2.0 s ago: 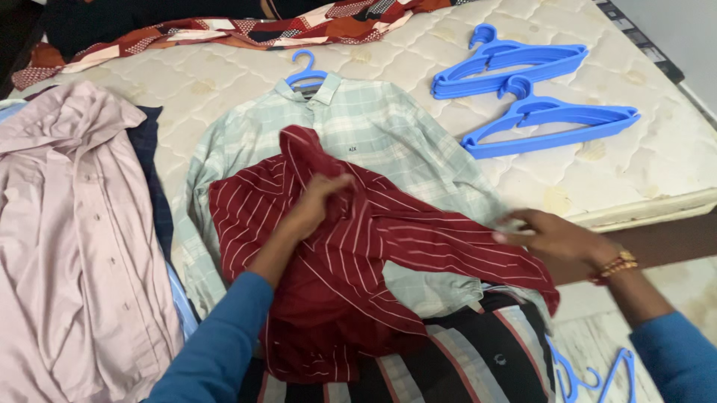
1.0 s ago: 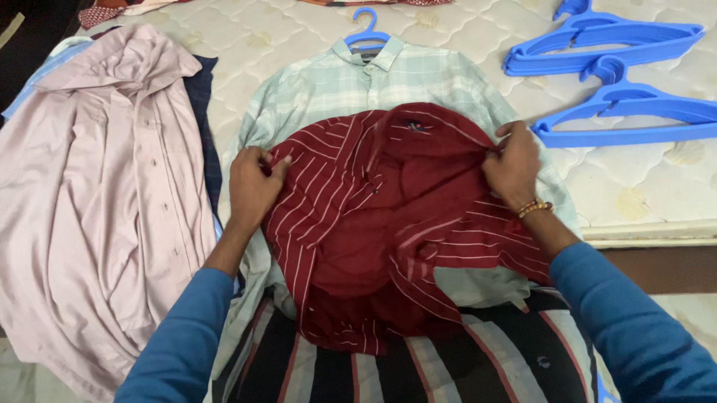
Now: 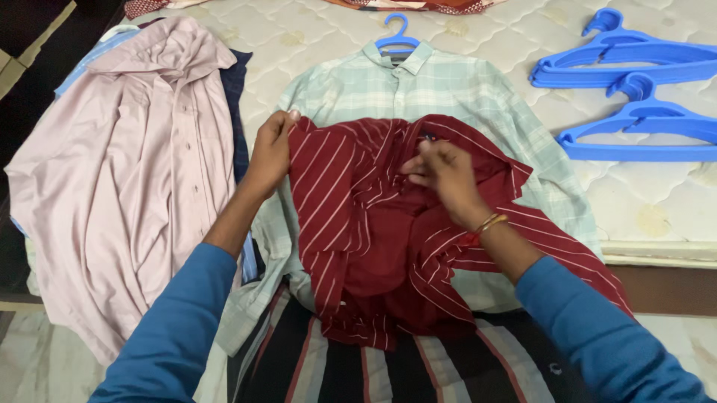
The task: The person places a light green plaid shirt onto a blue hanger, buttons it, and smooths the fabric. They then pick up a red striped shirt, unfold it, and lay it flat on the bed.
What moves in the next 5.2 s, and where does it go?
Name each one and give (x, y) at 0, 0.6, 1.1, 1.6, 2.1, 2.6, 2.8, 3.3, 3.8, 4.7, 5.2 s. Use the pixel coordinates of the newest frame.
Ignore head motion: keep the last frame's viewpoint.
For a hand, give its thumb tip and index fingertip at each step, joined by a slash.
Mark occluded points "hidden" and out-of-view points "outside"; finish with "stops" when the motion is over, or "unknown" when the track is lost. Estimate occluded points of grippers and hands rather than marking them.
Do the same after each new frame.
red striped shirt: (403, 218) (408, 224) (402, 223) (405, 200) (406, 221) (405, 208) (404, 210) (387, 215) (400, 215) (413, 227) (399, 211)
left hand: (295, 110)/(303, 131) (314, 165)/(335, 141) (314, 169)/(310, 174) (285, 137)/(281, 135) (312, 167)/(305, 129) (258, 170)/(263, 149) (282, 171)/(280, 191) (250, 174)/(251, 187) (295, 224)/(285, 234) (362, 184)/(364, 179) (163, 190)/(160, 188)
right hand: (424, 142)/(417, 159) (426, 155)/(432, 135) (431, 141)/(425, 134) (466, 83)/(479, 61) (368, 187)/(395, 178) (466, 113)/(472, 108) (479, 105)/(480, 103) (446, 148)/(456, 147) (447, 137)/(460, 150) (404, 136)/(378, 135) (442, 185)/(442, 186)

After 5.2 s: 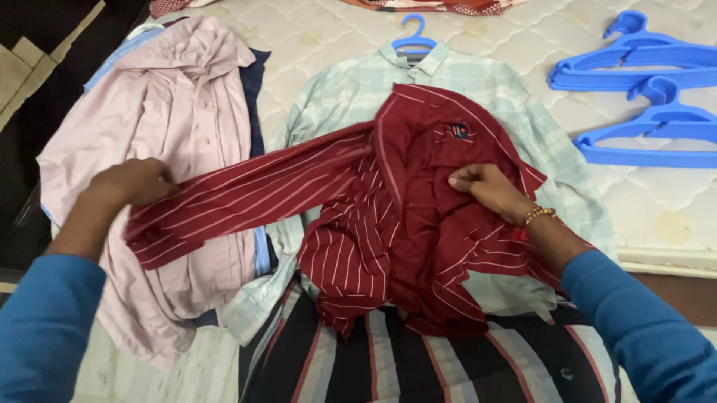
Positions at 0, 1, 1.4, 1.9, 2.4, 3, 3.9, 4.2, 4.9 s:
red striped shirt: (409, 207) (411, 208) (424, 207) (416, 205) (402, 197) (385, 213) (404, 163) (403, 171) (402, 181)
left hand: (181, 181)/(177, 180) (387, 191)/(377, 191) (416, 196)/(403, 209) (378, 132)/(373, 136) (335, 81)/(339, 89) (320, 134)/(320, 116) (337, 30)/(327, 36) (359, 90)/(348, 54) (394, 218)/(375, 211)
right hand: (452, 182)/(451, 184) (467, 190)/(483, 165) (516, 164)/(532, 157) (515, 109)/(525, 108) (503, 156)/(486, 144) (440, 152)/(434, 143) (505, 27)/(510, 34) (470, 95)/(476, 71) (473, 215)/(488, 228)

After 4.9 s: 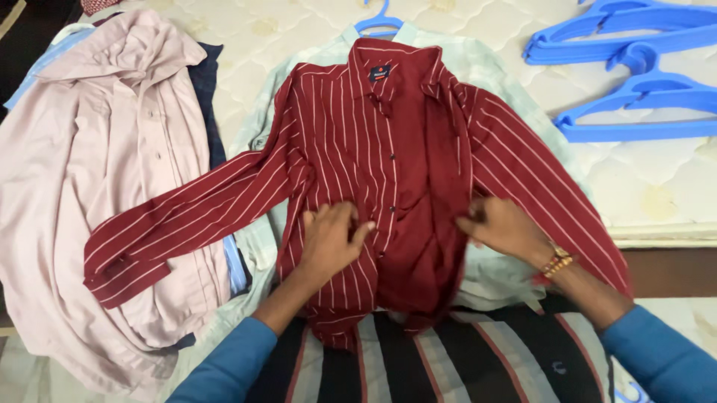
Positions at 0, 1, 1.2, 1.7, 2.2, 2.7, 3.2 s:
left hand: (373, 225)/(354, 218) (331, 175)/(353, 181) (323, 170)/(342, 172) (387, 200)/(389, 190) (434, 181)/(437, 183) (405, 205)/(417, 228) (416, 248)/(385, 225)
right hand: (457, 216)/(474, 228) (422, 209)/(404, 223) (435, 205)/(424, 208) (489, 210)/(476, 221) (442, 236)/(423, 232) (526, 260)/(526, 256) (441, 269)/(451, 260)

